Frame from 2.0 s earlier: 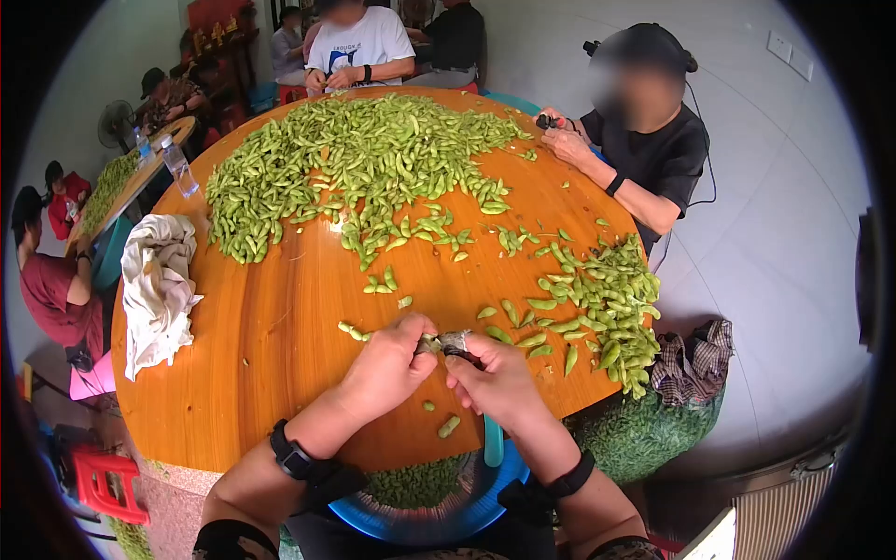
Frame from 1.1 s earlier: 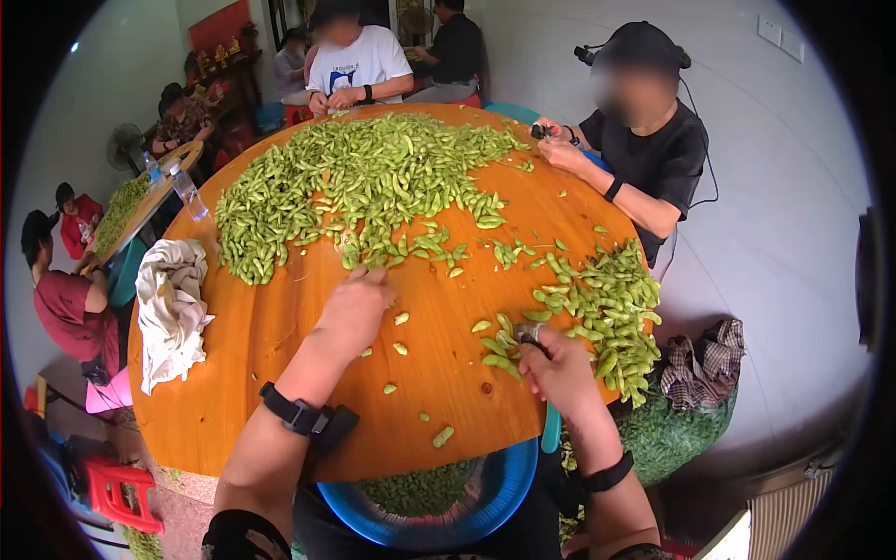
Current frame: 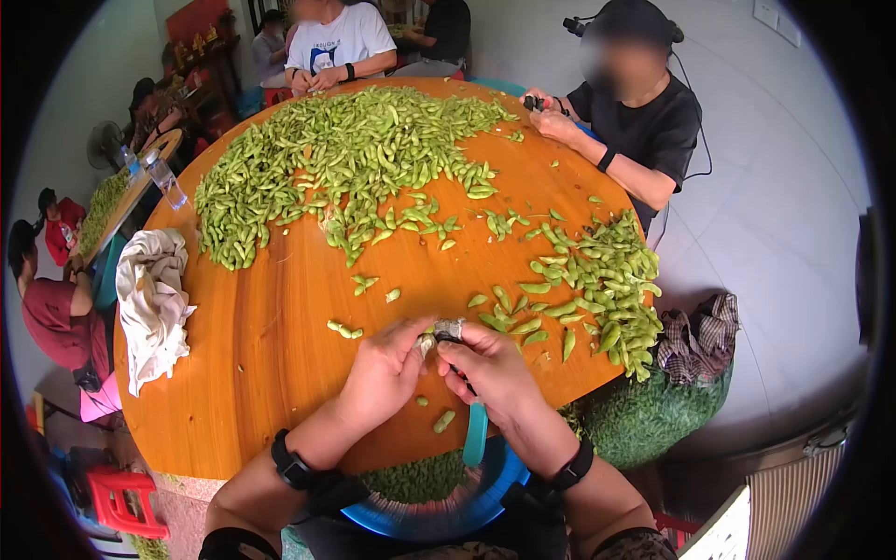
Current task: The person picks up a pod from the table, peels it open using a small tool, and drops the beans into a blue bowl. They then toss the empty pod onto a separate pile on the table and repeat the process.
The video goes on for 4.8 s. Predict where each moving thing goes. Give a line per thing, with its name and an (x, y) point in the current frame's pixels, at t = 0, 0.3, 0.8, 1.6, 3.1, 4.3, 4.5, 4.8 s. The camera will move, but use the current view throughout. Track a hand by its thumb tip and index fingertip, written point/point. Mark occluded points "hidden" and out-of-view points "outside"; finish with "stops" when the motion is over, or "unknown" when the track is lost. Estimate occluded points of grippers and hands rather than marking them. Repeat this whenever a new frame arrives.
small teal-handled knife: (472, 396) (475, 386) (472, 386) (468, 398) (479, 396) (506, 366) (481, 370) (474, 377)
green soybean pod: hidden hidden hidden hidden hidden (406, 301) (425, 322) (426, 328)
left hand: (418, 345)/(436, 319) (411, 332)/(430, 318) (422, 329)/(433, 322) (412, 340)/(426, 335) (427, 361)/(435, 343) (394, 313)/(401, 300) (417, 322)/(429, 298) (419, 332)/(432, 304)
right hand: (442, 347)/(434, 348) (444, 339)/(434, 342) (436, 340)/(427, 340) (446, 351)/(436, 348) (443, 361)/(452, 369) (466, 330)/(463, 333) (444, 331)/(434, 332) (438, 336)/(431, 337)

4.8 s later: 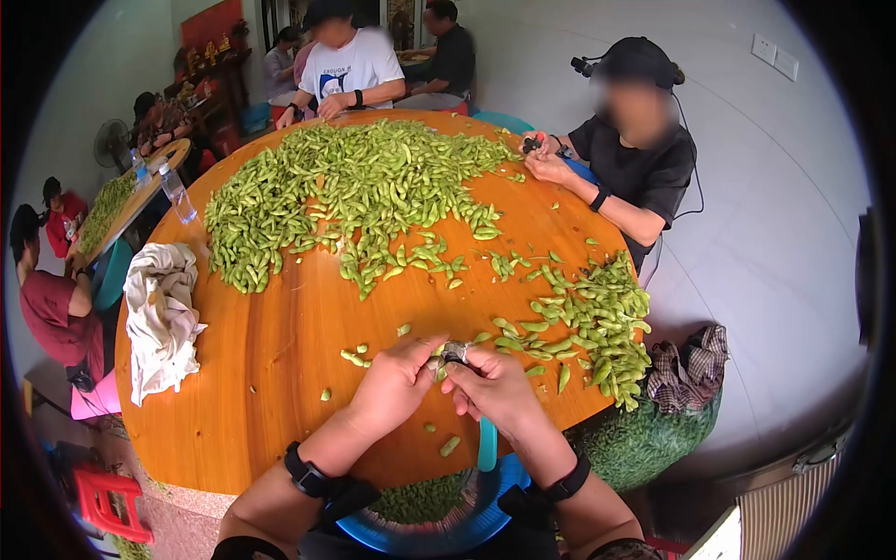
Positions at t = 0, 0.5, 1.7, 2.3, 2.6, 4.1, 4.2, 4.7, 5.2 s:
small teal-handled knife: (480, 406) (475, 408) (479, 406) (464, 403) (457, 402) (560, 396) (561, 396) (503, 425) (498, 430)
green soybean pod: (438, 361) (438, 360) (440, 352) (427, 344) (418, 343) (460, 380) (460, 380) hidden hidden
left hand: (431, 365)/(444, 340) (426, 361)/(442, 345) (432, 350)/(438, 338) (407, 351)/(412, 329) (410, 334)/(407, 330) (401, 362)/(401, 349) (423, 364)/(422, 347) (453, 371)/(459, 354) (455, 379)/(468, 368)
right hand: (449, 369)/(442, 369) (449, 359)/(443, 361) (451, 358)/(442, 357) (439, 353)/(429, 346) (430, 353)/(424, 351) (539, 366)/(533, 362) (542, 364)/(540, 356) (475, 382)/(461, 378) (474, 384)/(463, 387)

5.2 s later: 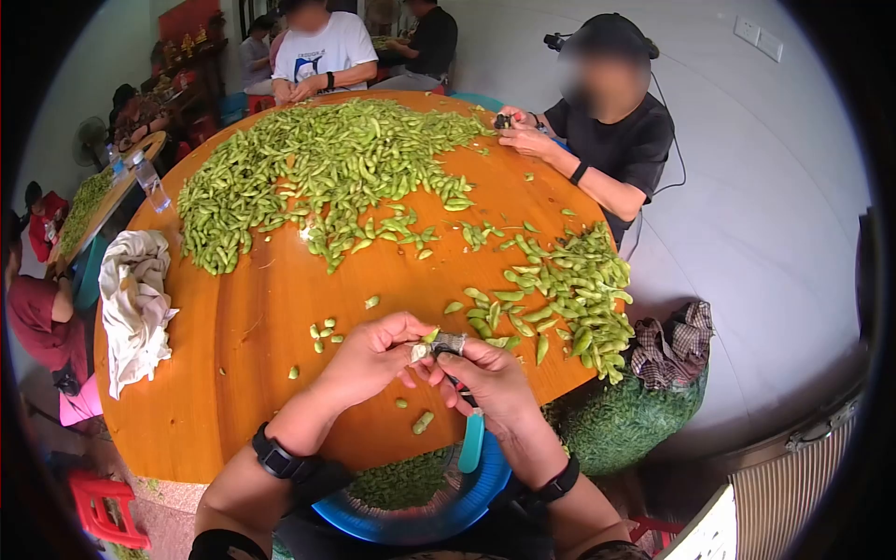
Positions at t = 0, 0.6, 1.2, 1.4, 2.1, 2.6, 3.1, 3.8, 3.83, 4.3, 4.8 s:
small teal-handled knife: (472, 403) (462, 400) (471, 394) (465, 399) (530, 363) (565, 342) (567, 339) (566, 333) (566, 333) (564, 333) (557, 324)
left hand: (424, 350)/(437, 338) (404, 354)/(418, 327) (416, 343)/(425, 333) (407, 350)/(414, 336) (295, 328)/(302, 315) (251, 330)/(244, 319) (200, 507)/(195, 512) (388, 236)/(404, 223) (385, 240)/(399, 227) (391, 260)/(405, 246) (423, 257)/(434, 248)
right hand: (444, 354)/(432, 357) (435, 351)/(427, 351) (436, 347)/(429, 348) (432, 354)/(423, 354) (455, 338)/(454, 332) (535, 319)/(533, 305) (536, 322)/(534, 306) (534, 325)/(532, 297) (533, 324)/(532, 299) (533, 322)/(531, 301) (539, 310)/(531, 290)

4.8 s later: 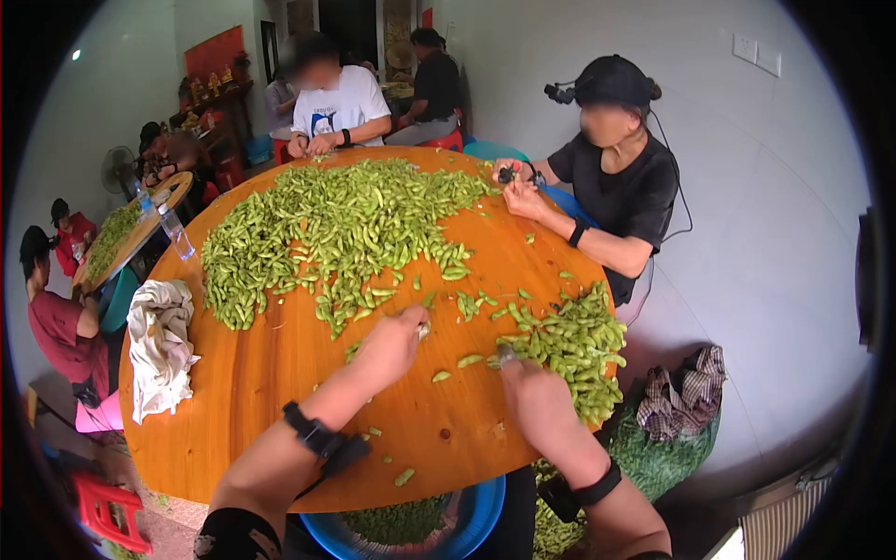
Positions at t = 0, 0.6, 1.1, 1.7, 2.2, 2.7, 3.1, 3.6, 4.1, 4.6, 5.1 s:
small teal-handled knife: (532, 396) (442, 450) (439, 452) (440, 457) (444, 450) (437, 451) (438, 454) (450, 448) (480, 435) (441, 447) (443, 450)
green soybean pod: (423, 328) (405, 399) (406, 400) (407, 404) (400, 400) (397, 401) (398, 403) (407, 396) (448, 442) hidden hidden
left hand: (411, 332)/(422, 324) (397, 407)/(413, 391) (398, 409)/(411, 393) (400, 411)/(410, 401) (388, 394)/(403, 390) (393, 404)/(402, 392) (394, 411)/(405, 396) (384, 412)/(397, 401) (348, 365)/(350, 352) (396, 405)/(407, 381) (399, 410)/(404, 396)
right hand: (515, 384)/(509, 364) (415, 412)/(411, 423) (419, 406)/(412, 413) (417, 413)/(408, 417) (417, 405)/(411, 408) (407, 411)/(401, 412) (410, 414)/(404, 415) (427, 402)/(420, 399) (454, 401)/(448, 397) (413, 409)/(408, 415) (413, 414)/(403, 404)

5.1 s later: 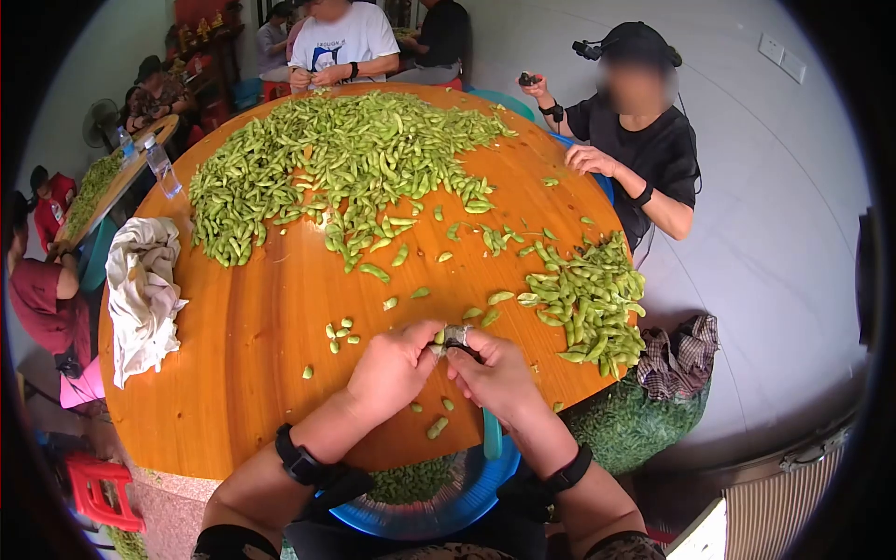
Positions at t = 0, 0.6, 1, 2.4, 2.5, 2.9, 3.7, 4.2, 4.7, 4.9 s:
small teal-handled knife: (484, 395) (482, 395) (485, 400) (558, 377) (558, 379) (501, 384) (479, 394) (465, 393) (526, 375) hidden
green soybean pod: (438, 340) (435, 341) (440, 343) (493, 380) (493, 380) hidden hidden hidden hidden hidden
green soybean pod: hidden hidden hidden hidden hidden (453, 320) (433, 335) (423, 328) (479, 330) hidden
left hand: (434, 350)/(440, 333) (427, 350)/(433, 337) (431, 348)/(441, 340) (409, 264)/(404, 256) (404, 258)/(397, 249) (443, 335)/(450, 315) (416, 336)/(437, 329) (420, 337)/(424, 321) (408, 348)/(420, 340) (394, 352)/(407, 341)
right hand: (451, 354)/(438, 343) (448, 354)/(437, 346) (451, 355)/(440, 356) (531, 347)/(524, 336) (531, 351)/(523, 340) (473, 341)/(464, 347) (451, 348)/(440, 347) (437, 344)/(431, 347) (503, 336)/(500, 331) (492, 315)/(496, 303)

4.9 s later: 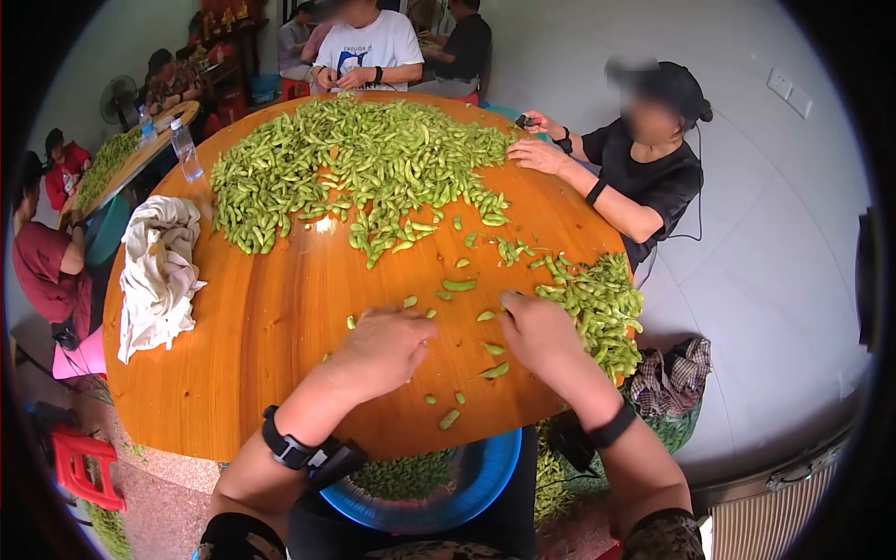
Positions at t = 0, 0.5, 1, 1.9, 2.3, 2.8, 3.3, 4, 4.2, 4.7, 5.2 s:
small teal-handled knife: hidden hidden hidden hidden (584, 380) (552, 384) (500, 414) (489, 407) (491, 405) (493, 393) (515, 384)
green soybean pod: hidden hidden hidden hidden hidden (468, 293) (469, 348) (461, 346) (457, 343) (446, 340) (459, 348)
pile of empty pods: (602, 308) (601, 304) (619, 304) (610, 290) stops
handful of shelled beans: (373, 330) (396, 342) (450, 381) hidden hidden hidden hidden hidden hidden hidden hidden
left hand: (417, 344)/(428, 335) (386, 356)/(366, 304) (473, 395)/(478, 357) (453, 437)/(456, 426) (410, 233)/(422, 219) (453, 299)/(466, 284) (454, 361)/(474, 339) (445, 352)/(465, 339) (445, 345)/(465, 339) (432, 344)/(440, 327) (453, 348)/(456, 336)
right hand: (507, 318)/(510, 307) (536, 309)/(535, 304) (573, 349)/(584, 341) (572, 377)/(569, 369) (554, 378)/(545, 362) (528, 351)/(520, 357) (480, 367)/(473, 379) (473, 358)/(465, 360) (471, 357)/(461, 357) (470, 350)/(473, 342) (467, 359)/(479, 363)

